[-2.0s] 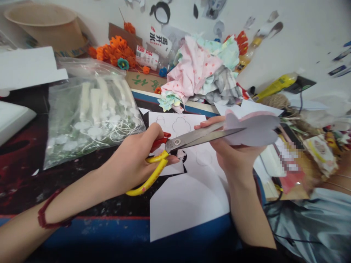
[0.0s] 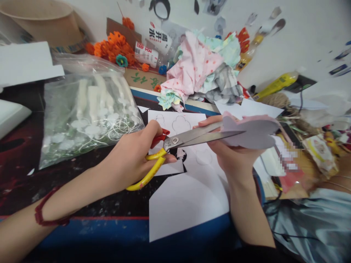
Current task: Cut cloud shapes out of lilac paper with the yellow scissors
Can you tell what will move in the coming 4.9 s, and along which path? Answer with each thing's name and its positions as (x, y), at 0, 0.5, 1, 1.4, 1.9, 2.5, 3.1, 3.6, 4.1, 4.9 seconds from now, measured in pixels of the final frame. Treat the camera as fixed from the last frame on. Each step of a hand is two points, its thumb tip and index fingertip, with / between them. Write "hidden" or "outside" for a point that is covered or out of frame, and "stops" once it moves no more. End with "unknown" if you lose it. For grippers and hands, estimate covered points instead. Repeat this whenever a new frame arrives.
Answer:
yellow and red handled scissors: hidden (175, 141) (174, 140) (174, 139) (175, 140) (176, 141) (172, 135) (179, 84) (186, 73) (174, 95)
lilac paper cloud cutout: (250, 132) (248, 130) (252, 127) (250, 128) (250, 132) (250, 133) (248, 129) (214, 120) (209, 109) (261, 109)
right hand: (203, 137)/(214, 130) (204, 135)/(224, 123) (208, 133)/(221, 126) (205, 133)/(217, 126) (202, 135)/(211, 134) (202, 136)/(212, 131) (204, 134)/(218, 125) (186, 132)/(190, 127) (181, 126)/(186, 122) (216, 118)/(223, 117)

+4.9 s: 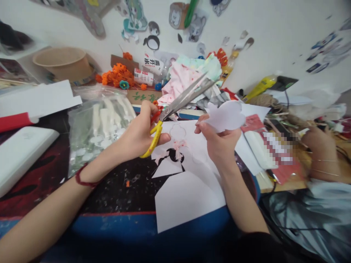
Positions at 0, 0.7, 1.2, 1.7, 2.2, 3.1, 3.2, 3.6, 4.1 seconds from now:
yellow and red handled scissors: (167, 111) (180, 127) (181, 128) (183, 129) stops
lilac paper cloud cutout: (226, 116) (236, 118) (237, 119) (239, 121) (242, 121) stops
left hand: (169, 136)/(156, 119) (180, 143)/(162, 129) (184, 144)/(166, 130) (184, 144)/(166, 131) (183, 145)/(167, 132) (181, 146)/(168, 129) (180, 146)/(168, 127) (182, 145)/(168, 131) (182, 146)/(165, 132)
right hand: (198, 125)/(203, 124) (204, 122)/(213, 113) (204, 121)/(216, 117) (206, 124)/(218, 118) (207, 123)/(219, 119) (206, 124)/(218, 120) (206, 126)/(218, 122) (205, 126)/(218, 117) (205, 126)/(218, 117)

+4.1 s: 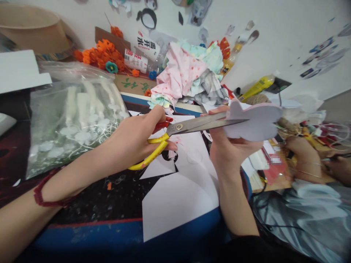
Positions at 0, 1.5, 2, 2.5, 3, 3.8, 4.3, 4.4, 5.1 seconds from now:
lilac paper cloud cutout: (253, 121) (254, 122) (253, 125) (253, 124) (253, 126) (252, 126) (248, 124) (246, 124) (244, 128)
left hand: (176, 144)/(157, 127) (166, 144)/(158, 124) (172, 144)/(156, 128) (172, 141)/(155, 128) (169, 144)/(157, 127) (170, 139)/(154, 129) (175, 144)/(162, 122) stops
right hand: (206, 122)/(223, 112) (208, 125)/(230, 116) (207, 126)/(228, 115) (206, 127)/(228, 116) (207, 128)/(226, 121) (206, 128)/(232, 117) (205, 127)/(222, 123) (203, 128)/(222, 121) (202, 130)/(222, 120)

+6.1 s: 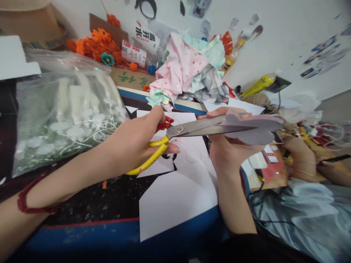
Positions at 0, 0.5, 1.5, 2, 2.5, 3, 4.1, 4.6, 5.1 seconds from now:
yellow and red handled scissors: (179, 129) (179, 130) (167, 102) (171, 99) (174, 121) (178, 125) (180, 129) stops
lilac paper cloud cutout: (253, 129) (252, 128) (203, 123) (197, 123) (245, 114) (243, 121) (248, 124) stops
left hand: (175, 145)/(158, 129) (176, 145)/(158, 128) (180, 123)/(160, 112) (180, 122)/(158, 111) (176, 137)/(156, 121) (181, 143)/(160, 125) (182, 147)/(156, 131) (184, 147)/(156, 132) (180, 147)/(154, 132)
right hand: (202, 129)/(229, 119) (202, 128)/(229, 119) (179, 137)/(184, 128) (177, 136)/(182, 131) (210, 116)/(220, 108) (207, 121)/(219, 113) (209, 125)/(221, 123) (209, 125)/(226, 121) (205, 129)/(230, 120)

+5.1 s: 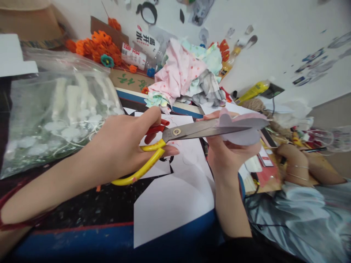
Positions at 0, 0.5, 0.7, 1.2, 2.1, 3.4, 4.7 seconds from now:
lilac paper cloud cutout: (242, 129) (241, 128) (241, 128) (241, 127) (244, 131) (245, 136) (247, 133)
right hand: (201, 132)/(225, 124) (202, 132)/(222, 125) (203, 132)/(220, 125) (204, 132)/(219, 124) (203, 133)/(227, 124) (207, 134)/(218, 129) (211, 130)/(228, 122)

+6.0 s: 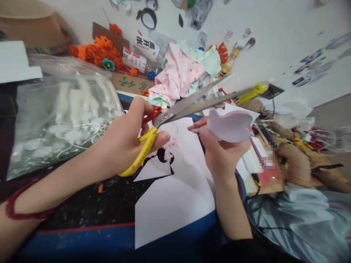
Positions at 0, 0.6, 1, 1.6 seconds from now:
yellow and red handled scissors: (166, 115) (167, 109) (162, 96) hidden
lilac paper cloud cutout: (230, 125) (199, 128) (192, 122) hidden
left hand: (169, 139)/(153, 122) (182, 136)/(159, 122) (181, 124)/(150, 110) unknown
right hand: (198, 131)/(209, 124) (179, 134)/(183, 140) (175, 132)/(177, 130) unknown

